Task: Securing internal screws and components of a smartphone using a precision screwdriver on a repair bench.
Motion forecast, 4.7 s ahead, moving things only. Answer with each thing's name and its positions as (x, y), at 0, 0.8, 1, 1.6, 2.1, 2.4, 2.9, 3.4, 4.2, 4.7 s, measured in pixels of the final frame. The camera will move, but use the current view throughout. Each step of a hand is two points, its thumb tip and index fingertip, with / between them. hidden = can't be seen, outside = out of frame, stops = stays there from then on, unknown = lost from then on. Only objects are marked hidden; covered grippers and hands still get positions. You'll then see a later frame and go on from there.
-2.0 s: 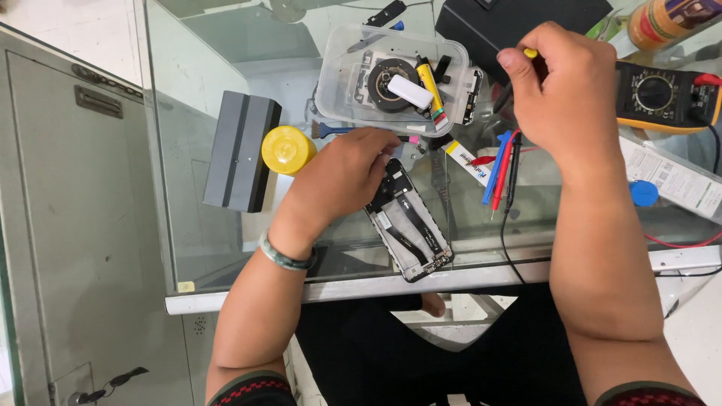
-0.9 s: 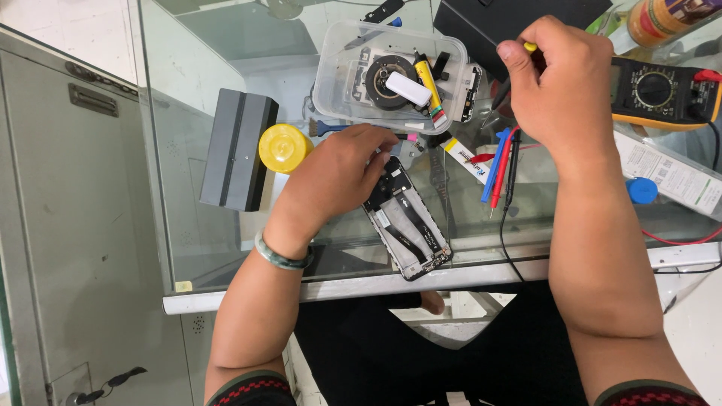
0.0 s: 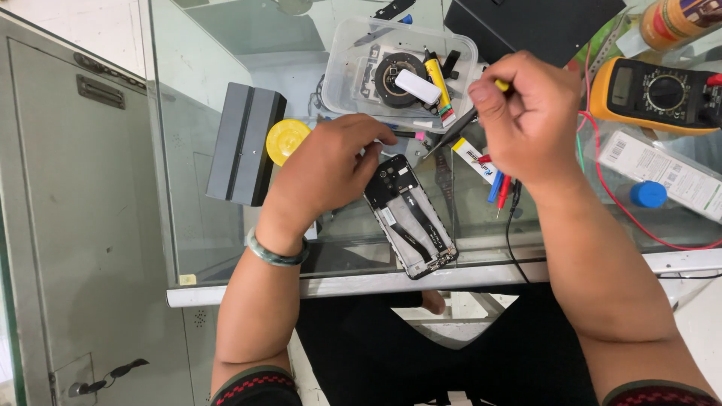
black precision screwdriver with yellow cap: (465, 120) (423, 149) (420, 149) (437, 124) (438, 127) (436, 126) (435, 127) (436, 126) (443, 125) (422, 141)
left hand: (370, 148)/(390, 145) (379, 158)/(389, 150) (379, 157)/(390, 151) (378, 155)/(392, 158) (381, 156)/(396, 160) (384, 155)/(394, 160) (388, 160)/(395, 159) stops
right hand: (476, 80)/(482, 96) (413, 141)/(420, 139) (410, 143)/(420, 141) (446, 92)/(453, 104) (441, 96)/(449, 106) (438, 96)/(446, 105) (438, 97)/(444, 106) (435, 99)/(445, 107) (449, 106)/(460, 98) (423, 128)/(428, 131)

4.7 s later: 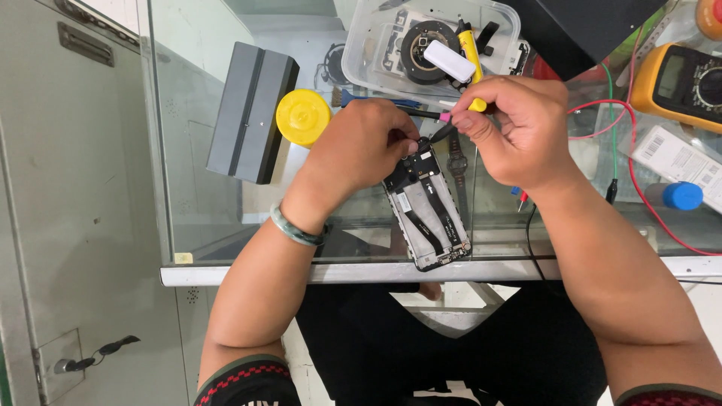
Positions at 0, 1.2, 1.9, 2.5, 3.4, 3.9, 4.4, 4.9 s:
black precision screwdriver with yellow cap: (452, 124) (447, 139) (439, 147) (444, 140) hidden hidden hidden hidden
left hand: (409, 145)/(413, 143) (408, 144)/(413, 143) (406, 148)/(410, 141) (402, 146)/(410, 140) (414, 152)/(410, 144) (408, 153)/(408, 144) (421, 161)/(406, 145) (421, 156)/(418, 151)
right hand: (456, 109)/(459, 112) (442, 137)/(448, 136) (434, 149)/(414, 130) (422, 131)/(448, 146) (417, 140)/(390, 119) (409, 135)/(408, 140) (399, 139)/(402, 138) (421, 144)/(414, 137)

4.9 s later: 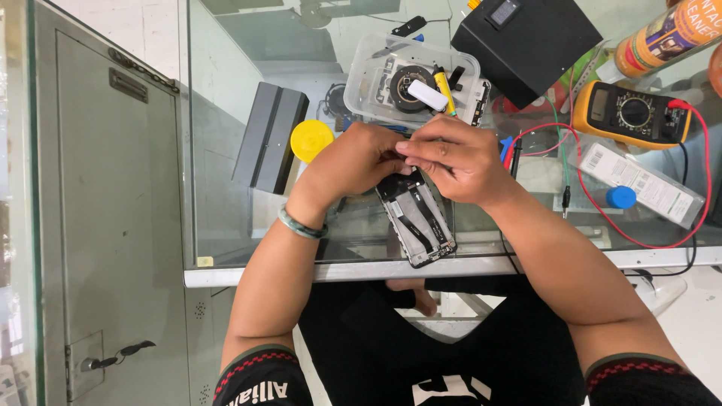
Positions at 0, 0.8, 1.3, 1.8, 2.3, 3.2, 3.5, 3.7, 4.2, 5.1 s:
black precision screwdriver with yellow cap: hidden (411, 155) (409, 157) (408, 160) hidden hidden hidden hidden hidden (419, 168)
opened smartphone: (415, 211) (414, 211) (415, 211) (415, 210) (416, 211) (413, 213) (413, 213) (413, 213) (411, 230) (410, 232)
left hand: (407, 168)/(405, 164) (414, 170)/(407, 155) (405, 172)/(404, 166) (410, 166)/(400, 162) (404, 167)/(397, 170) (402, 162)/(398, 168) (421, 177)/(412, 151) (416, 167)/(405, 156) (423, 178)/(416, 169) (408, 186)/(413, 174)

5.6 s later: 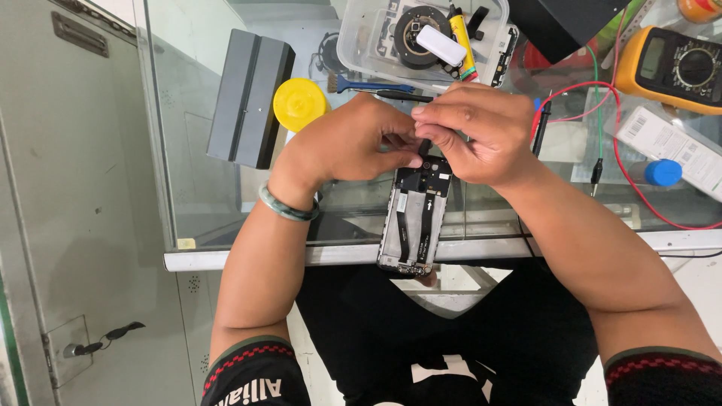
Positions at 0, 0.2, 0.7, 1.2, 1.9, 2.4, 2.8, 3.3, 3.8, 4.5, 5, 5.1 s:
black precision screwdriver with yellow cap: (426, 143) (426, 145) (425, 156) (426, 157) (426, 158) hidden hidden hidden hidden (427, 177) hidden hidden
opened smartphone: (415, 214) (414, 215) (414, 214) (414, 215) (414, 215) (414, 215) (413, 217) (413, 218) (413, 219) (414, 220) (417, 235) (416, 235)
left hand: (415, 163)/(421, 151) (414, 163)/(419, 153) (416, 167)/(421, 157) (416, 171)/(418, 159) (415, 169)/(417, 161) (414, 171)/(415, 163) (414, 175)/(411, 165) (409, 181)/(416, 177) (411, 180)/(413, 175) (421, 188)/(416, 171) (407, 184)/(406, 179) (407, 186)/(408, 180)
right hand: (414, 122)/(410, 118) (415, 125)/(413, 123) (417, 143)/(409, 138) (419, 143)/(408, 140) (418, 145)/(410, 141) (418, 149)/(408, 147) (419, 153)/(404, 155) (406, 187)/(400, 190) (402, 174)/(395, 163) (410, 176)/(407, 167) (401, 168)/(395, 162) (400, 168)/(392, 165)

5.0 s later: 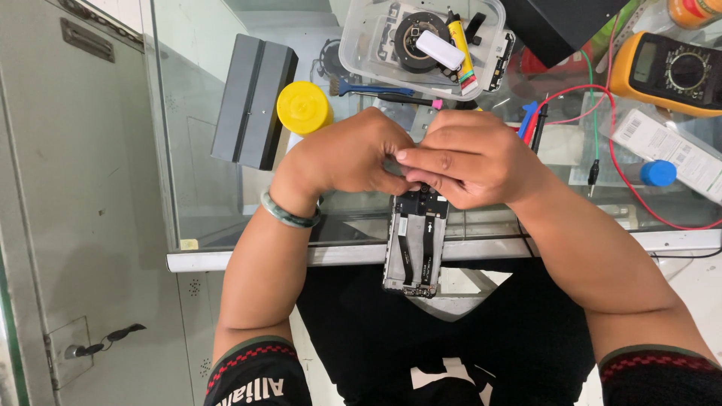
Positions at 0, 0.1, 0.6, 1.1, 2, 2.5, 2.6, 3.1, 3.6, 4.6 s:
opened smartphone: (417, 235) (417, 234) (430, 178) stops
left hand: (407, 184)/(406, 179) (407, 186)/(408, 181) (420, 147)/(432, 133) (430, 139)/(422, 135) (431, 131)/(429, 126) (433, 126)/(434, 114) (436, 119)/(431, 111) stops
right hand: (402, 167)/(396, 161) (401, 167)/(393, 165) (416, 125)/(410, 134) (424, 119)/(412, 119) (431, 109)/(415, 95) (441, 108)/(431, 87) (445, 104)/(433, 82) (442, 94)/(432, 75) (442, 93)/(431, 78) (441, 97)/(430, 81)

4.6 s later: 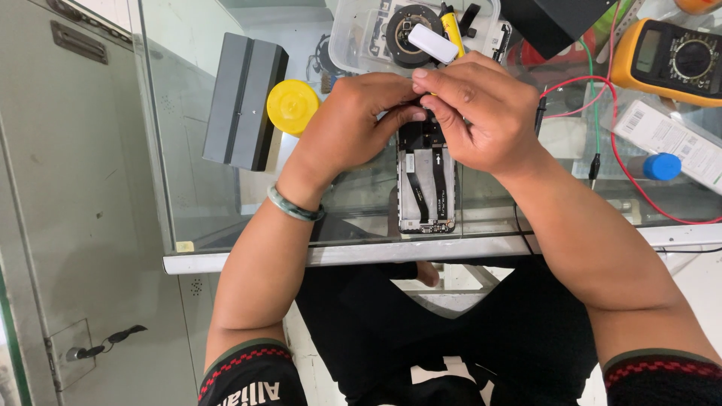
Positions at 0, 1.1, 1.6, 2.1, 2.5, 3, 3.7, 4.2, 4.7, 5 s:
left hand: (426, 112)/(424, 102) (426, 114)/(423, 105) (382, 113)/(420, 97) (392, 108)/(423, 92) (390, 111)/(428, 91) (389, 101)/(419, 85) (424, 117)/(420, 109) (398, 106)/(394, 115) (415, 101)/(388, 113) (404, 107)/(405, 116)
right hand: (431, 91)/(419, 76) (430, 92)/(417, 77) (432, 92)/(416, 78) (432, 90)/(416, 77) (453, 85)/(434, 67) (443, 84)/(425, 71) (427, 87)/(403, 77) (407, 101)/(389, 82) (414, 97)/(393, 82) (405, 103)/(387, 83)

